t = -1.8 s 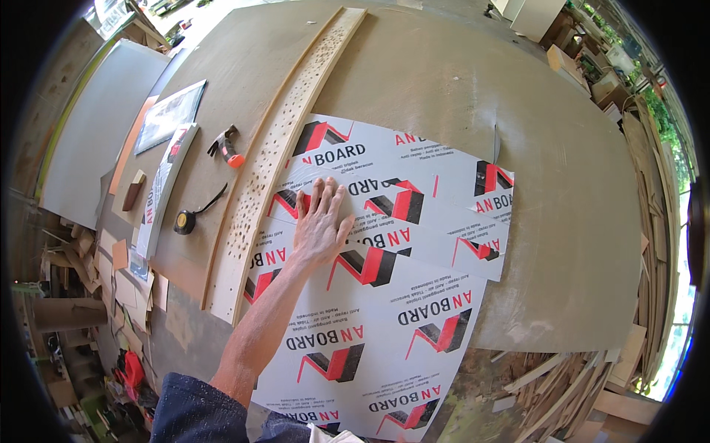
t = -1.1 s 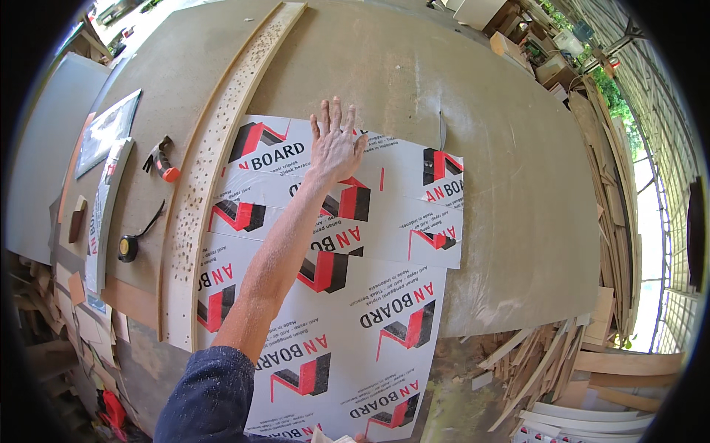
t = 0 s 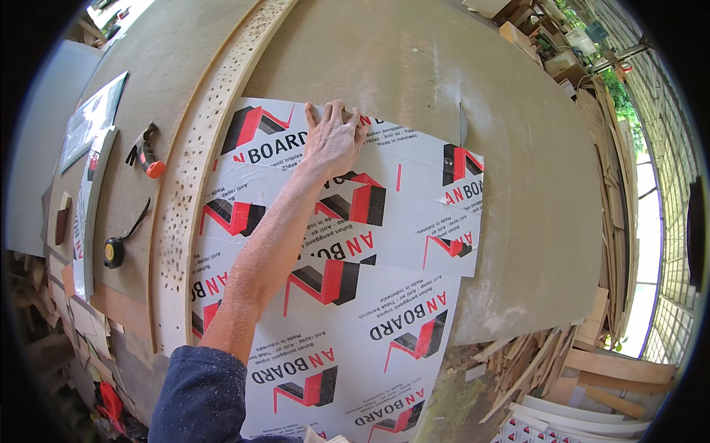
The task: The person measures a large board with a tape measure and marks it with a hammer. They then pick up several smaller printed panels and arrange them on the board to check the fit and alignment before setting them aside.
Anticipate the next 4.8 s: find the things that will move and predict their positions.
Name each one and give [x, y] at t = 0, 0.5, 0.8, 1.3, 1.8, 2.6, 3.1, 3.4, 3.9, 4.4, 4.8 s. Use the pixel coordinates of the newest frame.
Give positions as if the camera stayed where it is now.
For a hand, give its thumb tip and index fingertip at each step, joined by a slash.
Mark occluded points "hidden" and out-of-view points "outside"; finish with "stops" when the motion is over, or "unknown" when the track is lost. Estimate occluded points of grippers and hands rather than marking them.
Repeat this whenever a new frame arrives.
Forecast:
large printed AN BOARD panel: [331, 341] [329, 342] [324, 336] [324, 328] [324, 321] [321, 312] [319, 317] [320, 316] [324, 316] [319, 316] [313, 319]
narrow printed board strip: [342, 246] [339, 243] [339, 240] [341, 246] [326, 245] [339, 241] [349, 337] [359, 331] [360, 363] [356, 406] [355, 429]
narrow printed board strip: [344, 199] [343, 199] [341, 196] [349, 192] [345, 184] [349, 171] [347, 168] [352, 173] [354, 172] [358, 175] [354, 182]
narrow printed board strip: [346, 144] [344, 144] [345, 143] [351, 139] [346, 122] [357, 116] [358, 122] [361, 130] [365, 132] [372, 164] [370, 175]
left hand: [363, 127]/[355, 112] [362, 126]/[356, 110] [356, 124]/[352, 108] [363, 121]/[359, 104] [377, 115]/[372, 94] [384, 127]/[382, 93] [353, 177]/[342, 130] [351, 183]/[340, 136] [345, 186]/[335, 137] [308, 221]/[297, 175] [284, 248]/[269, 204]
right hand: outside/[334, 440] outside outside/[330, 439] [316, 441]/[331, 428] [330, 423]/[334, 413] [340, 398]/[334, 403] [325, 398]/[318, 401] [325, 396]/[314, 401] [324, 387]/[314, 395] stops

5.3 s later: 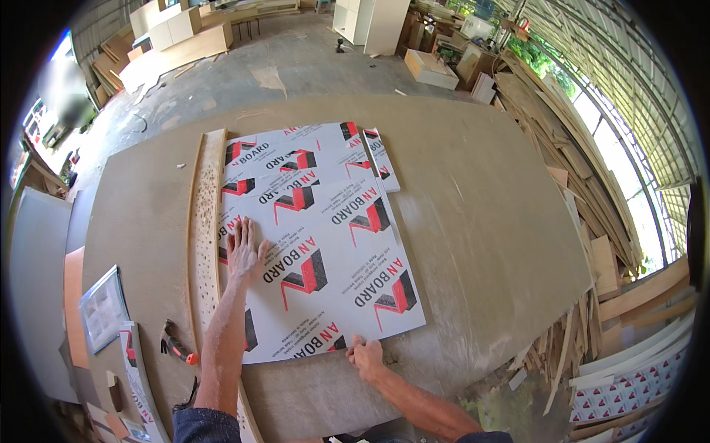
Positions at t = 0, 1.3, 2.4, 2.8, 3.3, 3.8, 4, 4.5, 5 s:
narrow printed board strip: [295, 178] [320, 133] [320, 133] [320, 133] [320, 133] [320, 133] [320, 133] [320, 133] [302, 149]
narrow printed board strip: [292, 159] [290, 170] [297, 170] [309, 173] [304, 177] [282, 148] [191, 148] [156, 255] [156, 255]
narrow printed board strip: [291, 140] [287, 139] [294, 150] [307, 152] [300, 159] [279, 134] [187, 140] [164, 237] [164, 237]
left hand: [265, 241]/[248, 221] [291, 151]/[275, 129] [301, 184]/[295, 150] [297, 186]/[296, 149] [295, 191]/[298, 158] [264, 171]/[258, 135] [190, 188]/[174, 161] [155, 229]/[131, 213] [293, 190]/[288, 167]

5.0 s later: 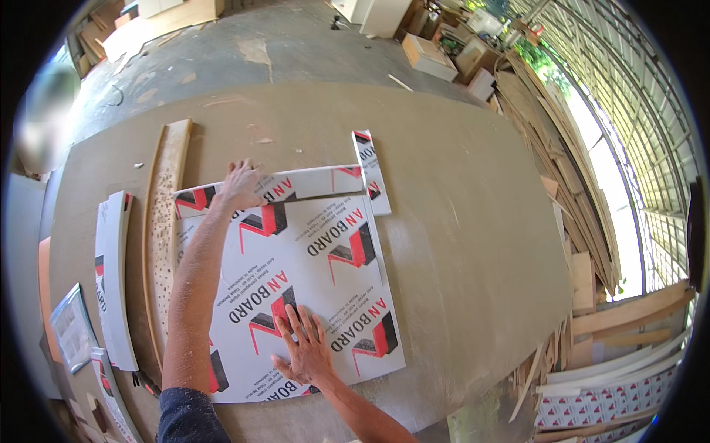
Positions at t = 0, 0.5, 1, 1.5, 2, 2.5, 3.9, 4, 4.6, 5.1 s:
large printed AN BOARD panel: [286, 282] [289, 291] [279, 290] [279, 279] [276, 285] [277, 276] [268, 249] [271, 244] [292, 237] [292, 237]
narrow printed board strip: [272, 186] [166, 130] [104, 267] [117, 317] stops
thin white offcut stick: [377, 241] [377, 241] [377, 241] [388, 279] [387, 274] [389, 278] [392, 328] stops
left hand: [265, 200]/[261, 170] [148, 152]/[138, 131] [97, 288]/[87, 282] [276, 313]/[261, 289] [271, 314]/[255, 289] [266, 312]/[250, 288] outside/[282, 433] outside/[289, 437] outside outside
right hand: [276, 355]/[280, 316] [277, 353]/[283, 315] [273, 351]/[281, 315] [285, 353]/[285, 319] [307, 386]/[298, 367] [302, 382]/[293, 363] [293, 359]/[284, 339] [294, 351]/[287, 330] outside outside

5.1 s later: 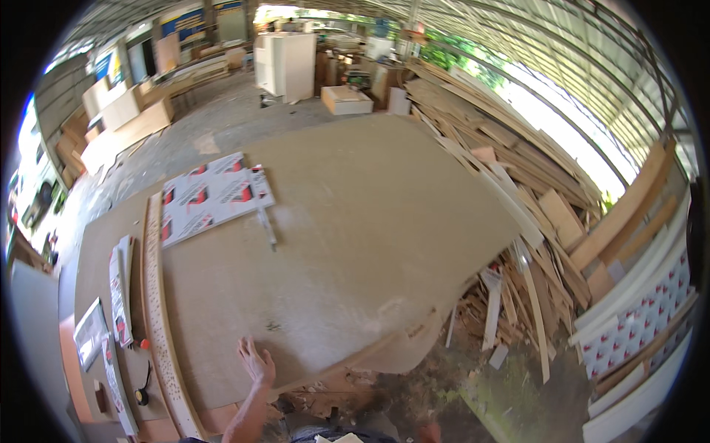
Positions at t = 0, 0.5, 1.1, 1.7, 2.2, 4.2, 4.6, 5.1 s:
thin white offcut stick: [266, 224] [266, 224] [266, 224] [266, 224] [266, 224] [452, 211] [405, 206] [429, 197]
small printed offcut block: [257, 172] [257, 172] [257, 172] [257, 172] [257, 172] [257, 172] [257, 172] [432, 157]
left hand: [261, 350]/[247, 334] [368, 342]/[363, 325] [376, 312]/[366, 298] [370, 293]/[359, 287] [343, 268]/[332, 266] [366, 269]/[352, 265] [401, 263]/[385, 261] [403, 262]/[388, 258]
right hand: [415, 427]/[416, 429] [459, 398]/[457, 400] [498, 264]/[493, 266] [489, 243]/[490, 249] [438, 194]/[439, 190] [451, 203]/[447, 197] [424, 206]/[418, 200] [429, 188]/[429, 181]

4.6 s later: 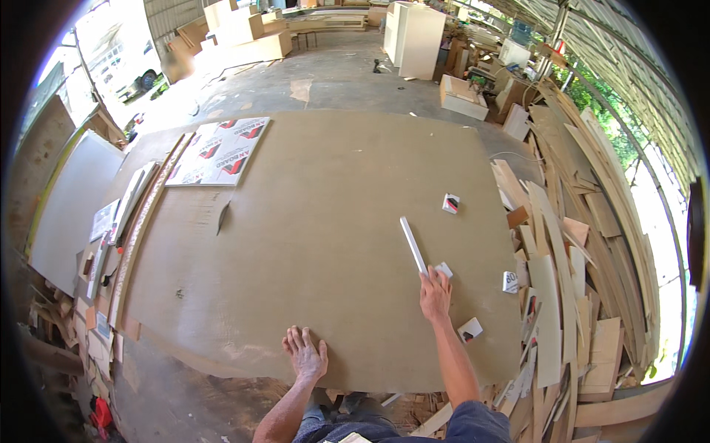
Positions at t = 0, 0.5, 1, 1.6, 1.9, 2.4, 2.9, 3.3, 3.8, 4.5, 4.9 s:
large printed AN BOARD panel: [216, 152] [216, 152] [216, 152] [216, 152] [216, 152] [216, 152] [216, 152] [216, 152] [220, 155] [217, 140] [189, 147]
thin white offcut stick: [420, 264] [465, 265] [522, 291] hidden hidden hidden hidden hidden hidden hidden hidden
small printed offcut block: [451, 204] [494, 219] hidden hidden hidden hidden hidden hidden hidden hidden hidden
left hand: [323, 343]/[305, 329] [323, 345]/[306, 330] [318, 342]/[303, 327] [323, 339]/[306, 324] [302, 361]/[290, 340] [206, 381]/[195, 375] [177, 304]/[172, 297] [176, 286]/[164, 287] [179, 291]/[164, 291] [184, 286]/[168, 287] [179, 283]/[165, 285]
right hand: [426, 287]/[425, 274] [461, 263]/[469, 251] [509, 315]/[516, 302] [489, 361]/[502, 352] [489, 358]/[502, 350] [439, 368]/[456, 362] [404, 341]/[421, 341] [383, 224]/[382, 235] [266, 151]/[271, 157] [259, 124]/[259, 126] [207, 139]/[207, 134]

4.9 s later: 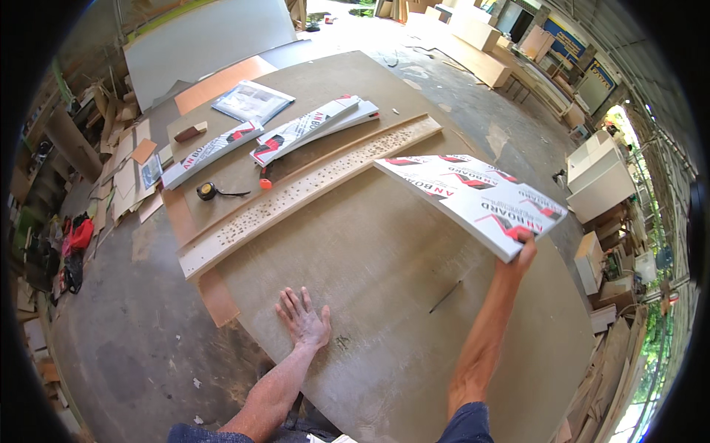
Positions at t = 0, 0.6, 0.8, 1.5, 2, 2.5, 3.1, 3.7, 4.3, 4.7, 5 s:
large printed AN BOARD panel: [479, 194] [485, 416] outside [444, 428] stops
narrow printed board strip: [307, 125] [307, 125] [307, 125] [307, 125] [308, 123] [315, 119] [423, 324] outside outside outside outside
narrow printed board strip: [327, 125] [327, 125] [327, 125] [327, 125] [326, 128] [325, 126] [403, 300] [445, 426] [406, 377] [395, 383] [385, 383]
left hand: [323, 308]/[297, 289] [330, 306]/[310, 283] [313, 303]/[310, 287] [219, 214]/[216, 207] [282, 158]/[273, 140] [287, 155]/[284, 141] [319, 359]/[325, 352] outside/[376, 429] [347, 411]/[343, 386] [324, 414]/[305, 400] outside/[366, 440]
right hand: [516, 232]/[515, 216] outside outside outside outside outside [386, 437]/[389, 423] outside outside outside outside

